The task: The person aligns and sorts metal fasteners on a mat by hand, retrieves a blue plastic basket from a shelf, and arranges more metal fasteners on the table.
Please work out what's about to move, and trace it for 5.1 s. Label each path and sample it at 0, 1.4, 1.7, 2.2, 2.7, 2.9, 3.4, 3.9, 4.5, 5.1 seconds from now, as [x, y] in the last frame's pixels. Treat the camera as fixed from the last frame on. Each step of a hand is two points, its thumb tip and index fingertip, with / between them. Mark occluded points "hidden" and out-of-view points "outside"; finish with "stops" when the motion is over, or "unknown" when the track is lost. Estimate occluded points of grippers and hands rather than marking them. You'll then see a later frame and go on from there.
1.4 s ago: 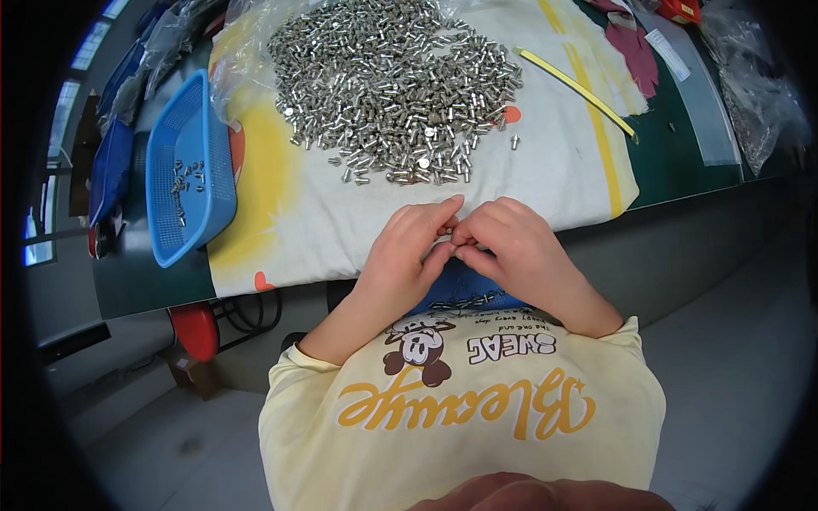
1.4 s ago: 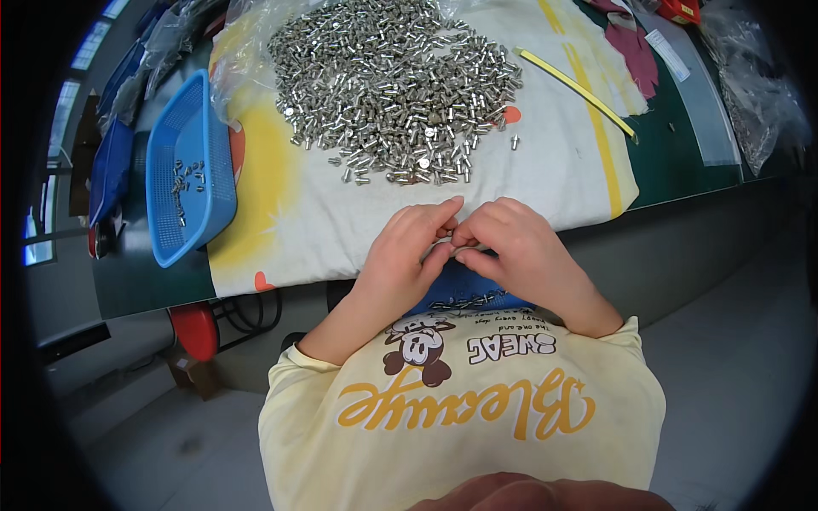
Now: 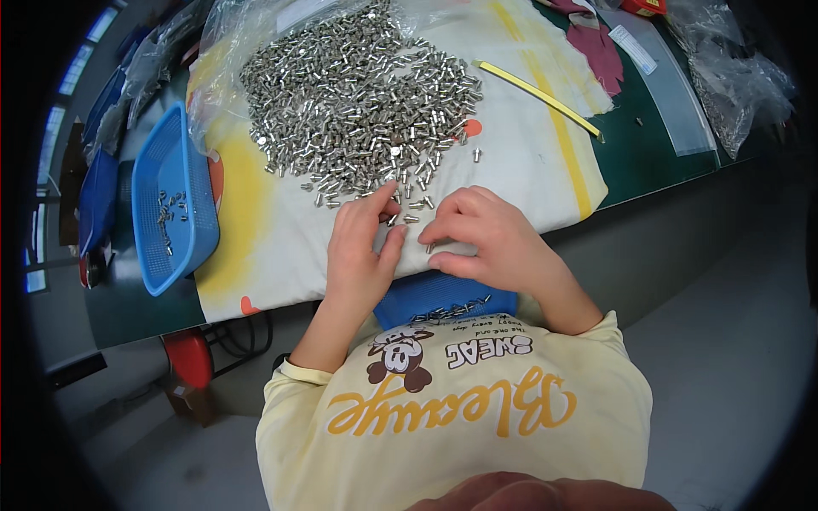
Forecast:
small bunch of silver screws: [410, 220] [415, 233] [417, 232] [419, 232] [419, 234] [418, 233] [421, 233] [423, 234] [420, 234] [412, 238]
left hand: [399, 229]/[394, 187] [398, 244]/[394, 188] [403, 241]/[403, 189] [403, 243]/[397, 186] [408, 247]/[407, 190] [409, 249]/[407, 193] unknown
right hand: [441, 257]/[429, 239] [431, 244]/[417, 224] [435, 245]/[424, 224] [436, 243]/[429, 221] [433, 246]/[429, 227] [438, 236]/[434, 213] [451, 221]/[447, 205] [447, 243]/[454, 229] [445, 245]/[449, 231] [440, 251]/[442, 236]

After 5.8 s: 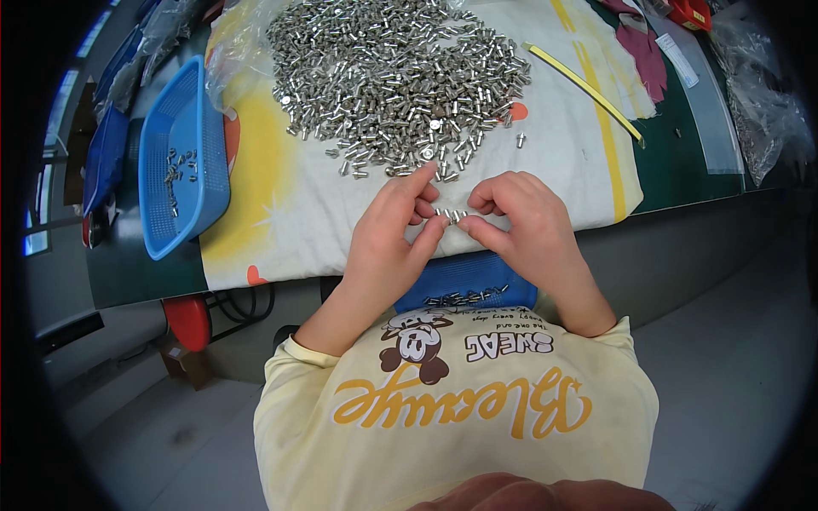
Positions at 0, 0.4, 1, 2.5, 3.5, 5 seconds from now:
left hand: [443, 219]/[435, 163] [442, 230]/[441, 171] [443, 237]/[450, 179] [432, 232]/[443, 173] [437, 229]/[441, 170] [404, 225]/[420, 171]
right hand: [467, 223]/[482, 205] [466, 231]/[478, 210] [467, 242]/[470, 225] [466, 230]/[466, 208] [474, 233]/[458, 205] [461, 245]/[465, 228]

